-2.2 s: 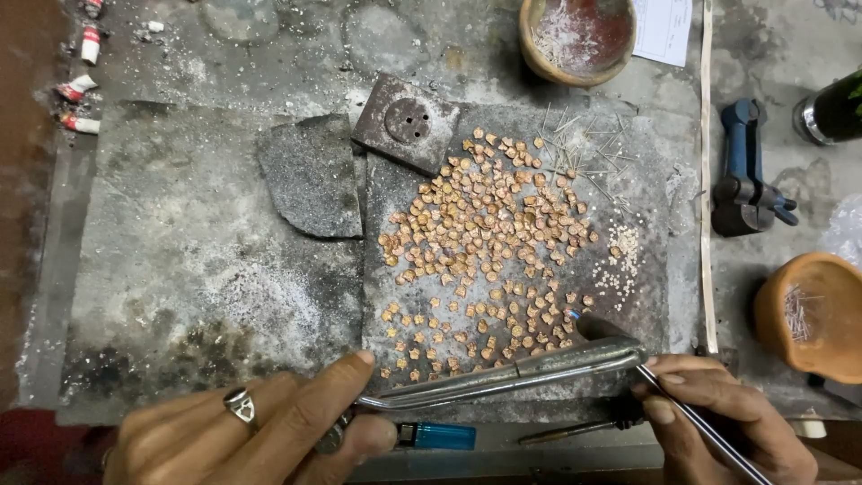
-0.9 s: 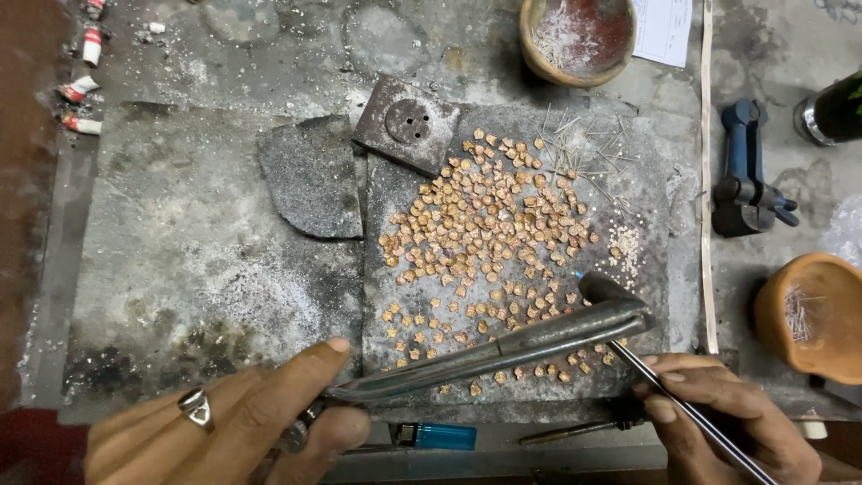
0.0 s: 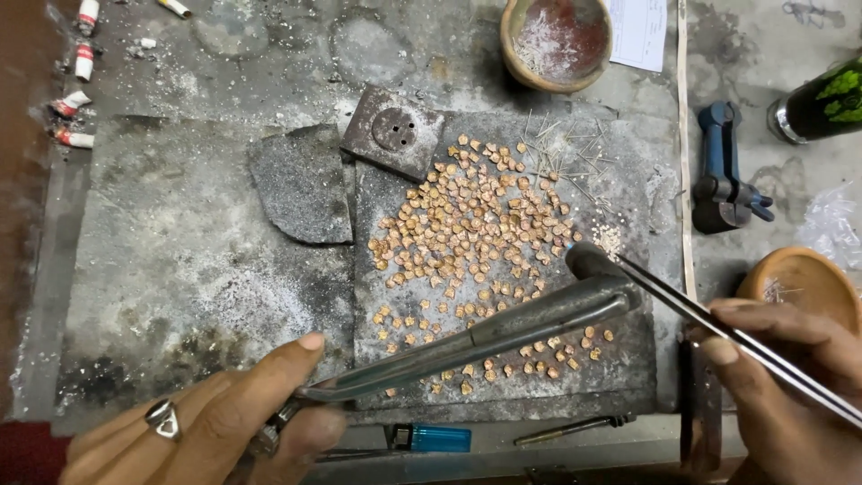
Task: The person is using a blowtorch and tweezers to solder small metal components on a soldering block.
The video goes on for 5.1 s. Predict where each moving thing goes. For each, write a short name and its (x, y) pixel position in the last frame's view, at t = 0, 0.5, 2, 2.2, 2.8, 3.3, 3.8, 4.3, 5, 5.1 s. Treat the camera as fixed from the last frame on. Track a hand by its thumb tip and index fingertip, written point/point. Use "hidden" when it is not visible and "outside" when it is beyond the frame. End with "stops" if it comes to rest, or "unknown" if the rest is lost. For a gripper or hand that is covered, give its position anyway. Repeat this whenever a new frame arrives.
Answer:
metal blowtorch: (455, 349) (459, 355) (511, 368) (506, 366) (497, 368) (487, 360) (489, 358) (488, 355) (499, 363) (500, 365)
long steel tweezers: (734, 337) (748, 283) (757, 389) (756, 378) (751, 390) (717, 389) (725, 385) (716, 386) (777, 364) (780, 361)
left hand: (318, 402)/(306, 333) (330, 403)/(310, 342) (396, 410)/(378, 353) (379, 413)/(366, 345) (370, 425)/(353, 352) (359, 407)/(339, 341) (363, 405)/(346, 342) (368, 403)/(351, 337) (378, 407)/(360, 344) (380, 410)/(362, 345)
right hand: (716, 337)/(732, 322) (702, 275)/(717, 255) (701, 363)/(714, 351) (695, 347)/(703, 338) (722, 378)/(732, 371) (661, 365)/(679, 357) (664, 353)/(682, 339) (651, 354)/(663, 340) (733, 366)/(734, 340) (736, 357)/(734, 336)

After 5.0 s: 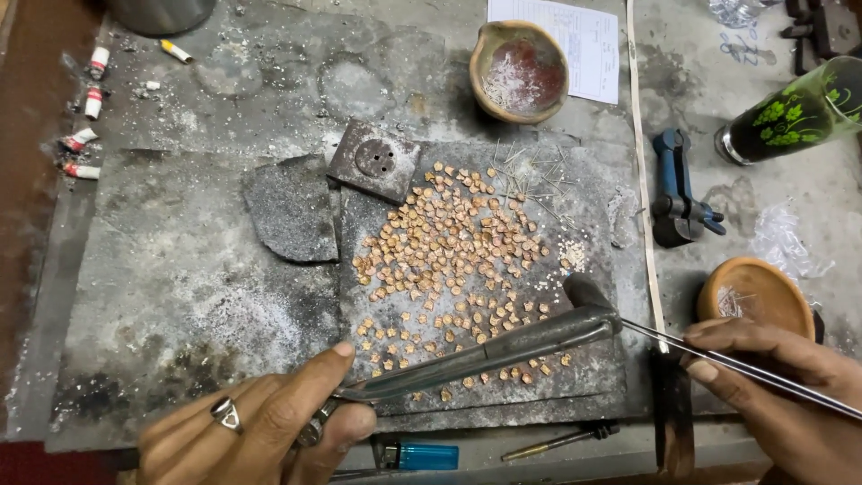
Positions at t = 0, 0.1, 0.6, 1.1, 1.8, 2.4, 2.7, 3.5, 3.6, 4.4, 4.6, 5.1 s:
metal blowtorch: (467, 361) (469, 363) (471, 361) (469, 357) (469, 354) (484, 360) (491, 358) (489, 358) (489, 358) (417, 331) (419, 343) (458, 373)
long steel tweezers: (730, 362) (734, 360) (711, 393) (713, 382) (711, 383) (681, 397) (674, 389) (680, 397) (680, 397) (669, 391) (677, 388) (659, 383)
left hand: (358, 403)/(342, 348) (360, 406)/(344, 348) (363, 407)/(347, 347) (365, 399)/(348, 349) (365, 397)/(349, 346) (397, 402)/(371, 352) (409, 395)/(385, 351) (403, 398)/(388, 352) (406, 394)/(388, 349) (317, 386)/(280, 346) (314, 391)/(279, 352) (365, 410)/(335, 371)
right hand: (693, 366)/(692, 342) (696, 358)/(694, 339) (663, 367)/(680, 358) (644, 348)/(658, 346) (646, 351)/(654, 347) (641, 366)/(657, 368) (634, 363)/(649, 362) (629, 367)/(651, 364) (631, 366)/(649, 363) (630, 375)/(648, 366) (620, 365)/(640, 354) (619, 367)/(630, 358)

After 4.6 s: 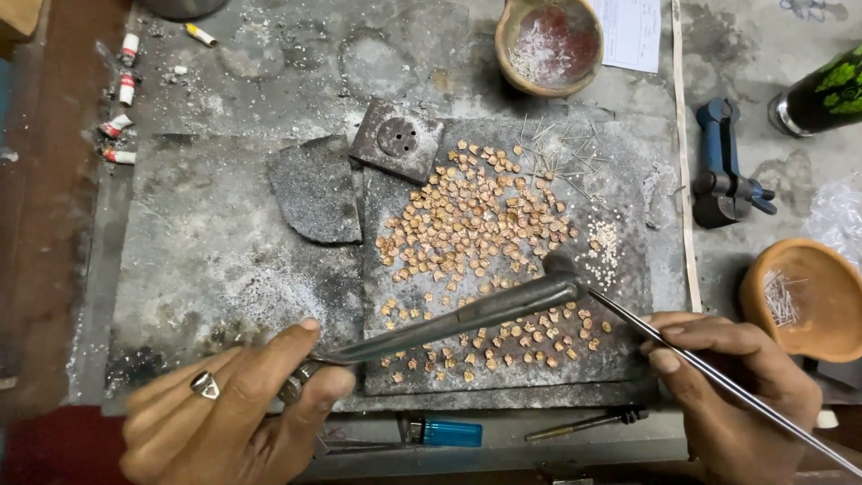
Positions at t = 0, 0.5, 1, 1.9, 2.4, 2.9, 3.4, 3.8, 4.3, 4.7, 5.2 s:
metal blowtorch: (443, 325) (482, 355) (478, 344) (477, 343) (479, 342) (469, 341) (452, 334) (436, 326) (441, 322) (444, 323) (446, 329)
long steel tweezers: (714, 376) (695, 371) (700, 375) (699, 373) (699, 371) (710, 377) (711, 385) (722, 377) (768, 311) (786, 306) (784, 336)
left hand: (342, 369)/(308, 330) (390, 388)/(361, 349) (387, 383)/(362, 344) (392, 382)/(367, 344) (392, 378)/(366, 345) (374, 381)/(350, 336) (345, 381)/(317, 328) (323, 375)/(301, 324) (334, 371)/(309, 327) (338, 372)/(312, 327) (338, 378)/(310, 322)
right hand: (652, 351)/(675, 340) (651, 353)/(664, 344) (650, 354)/(665, 344) (646, 353)/(663, 343) (648, 353)/(663, 343) (646, 352)/(663, 343) (640, 355)/(658, 346) (662, 355)/(688, 336) (686, 275)/(703, 257) (703, 269)/(715, 258) (711, 301)/(721, 286)

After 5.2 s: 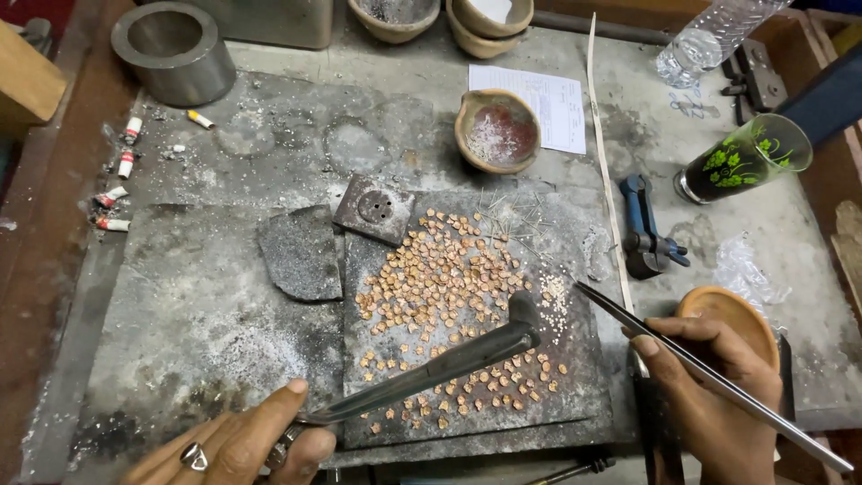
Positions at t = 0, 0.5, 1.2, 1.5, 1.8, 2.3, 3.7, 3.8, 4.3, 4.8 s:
metal blowtorch: (420, 377) (422, 381) (425, 382) (429, 390) (435, 381) (439, 375) (448, 375) (448, 375) (449, 375) (422, 382)
long steel tweezers: (703, 369) (708, 373) (708, 372) (703, 378) (676, 389) (650, 380) (640, 388) (639, 388) (641, 389) (626, 400)
left hand: (319, 432)/(293, 377) (324, 430)/(293, 380) (327, 434)/(296, 376) (337, 429)/(306, 387) (349, 418)/(323, 385) (371, 414)/(344, 383) (382, 413)/(354, 385) (380, 412)/(356, 384) (379, 414)/(354, 389) (343, 417)/(316, 393)
right hand: (644, 342)/(651, 329) (644, 337)/(652, 326) (643, 340)/(650, 329) (645, 356)/(650, 343) (634, 373)/(643, 350) (598, 363)/(608, 349) (594, 374)/(608, 362) (595, 375)/(608, 361) (597, 375)/(608, 362) (579, 391)/(587, 376)

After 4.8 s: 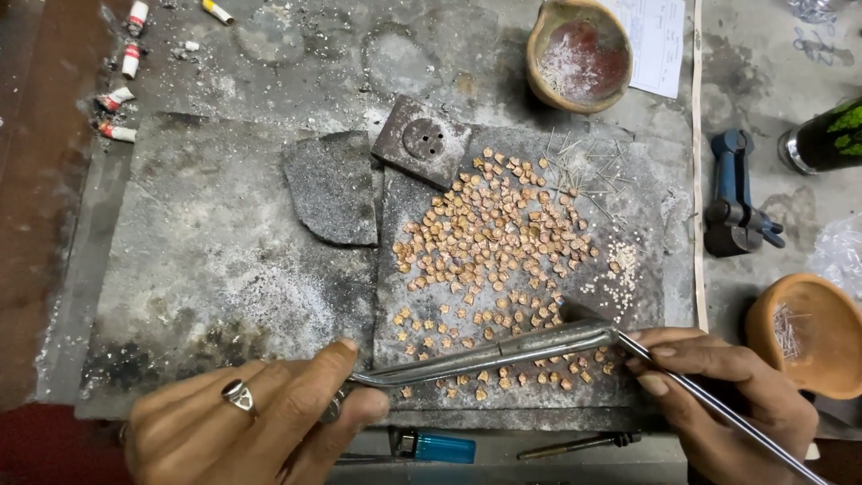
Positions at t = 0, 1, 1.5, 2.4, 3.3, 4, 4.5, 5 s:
metal blowtorch: (478, 357) (479, 353) (482, 351) (473, 341) (470, 354) (498, 366) (511, 363) (532, 371)
long steel tweezers: (706, 397) (699, 396) (699, 395) (697, 395) (784, 332) (783, 330) (739, 385) (739, 383)
left hand: (382, 387)/(351, 355) (384, 388)/(357, 351) (390, 386)/(359, 349) (370, 383)/(340, 337) (356, 396)/(321, 341) (389, 406)/(358, 350) (413, 391)/(383, 350) (432, 401)/(403, 355)
right hand: (645, 377)/(658, 363) (640, 375)/(649, 361) (639, 377)/(650, 359) (638, 373)/(649, 359) (755, 321)/(767, 304) (753, 326)/(757, 306) (688, 369)/(706, 353) (695, 362)/(714, 354)

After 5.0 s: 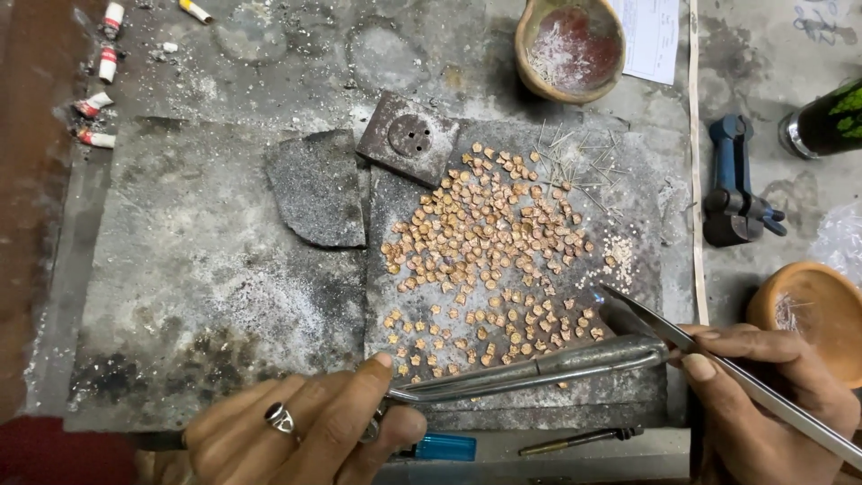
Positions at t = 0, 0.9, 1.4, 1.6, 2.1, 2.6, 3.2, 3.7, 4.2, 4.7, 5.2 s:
metal blowtorch: (520, 373) (507, 358) (508, 358) (508, 359) (508, 359) (458, 363) (465, 387) stops
long steel tweezers: (738, 376) (726, 375) (726, 373) (726, 374) (726, 373) (713, 408) (692, 402) stops
left hand: (418, 407)/(388, 361) (414, 398)/(384, 355) (414, 398)/(383, 356) (412, 396)/(384, 354) (416, 402)/(384, 358) (336, 394)/(306, 348) (361, 415)/(325, 375) (370, 414)/(327, 374) (368, 415)/(330, 370) (372, 416)/(333, 373) (363, 417)/(324, 370)
right hand: (692, 355)/(712, 347) (672, 360)/(693, 342) (675, 359)/(691, 341) (672, 360)/(687, 341) (674, 358)/(691, 342) (661, 396)/(675, 378) (652, 396)/(661, 375) (651, 394)/(660, 375) stops

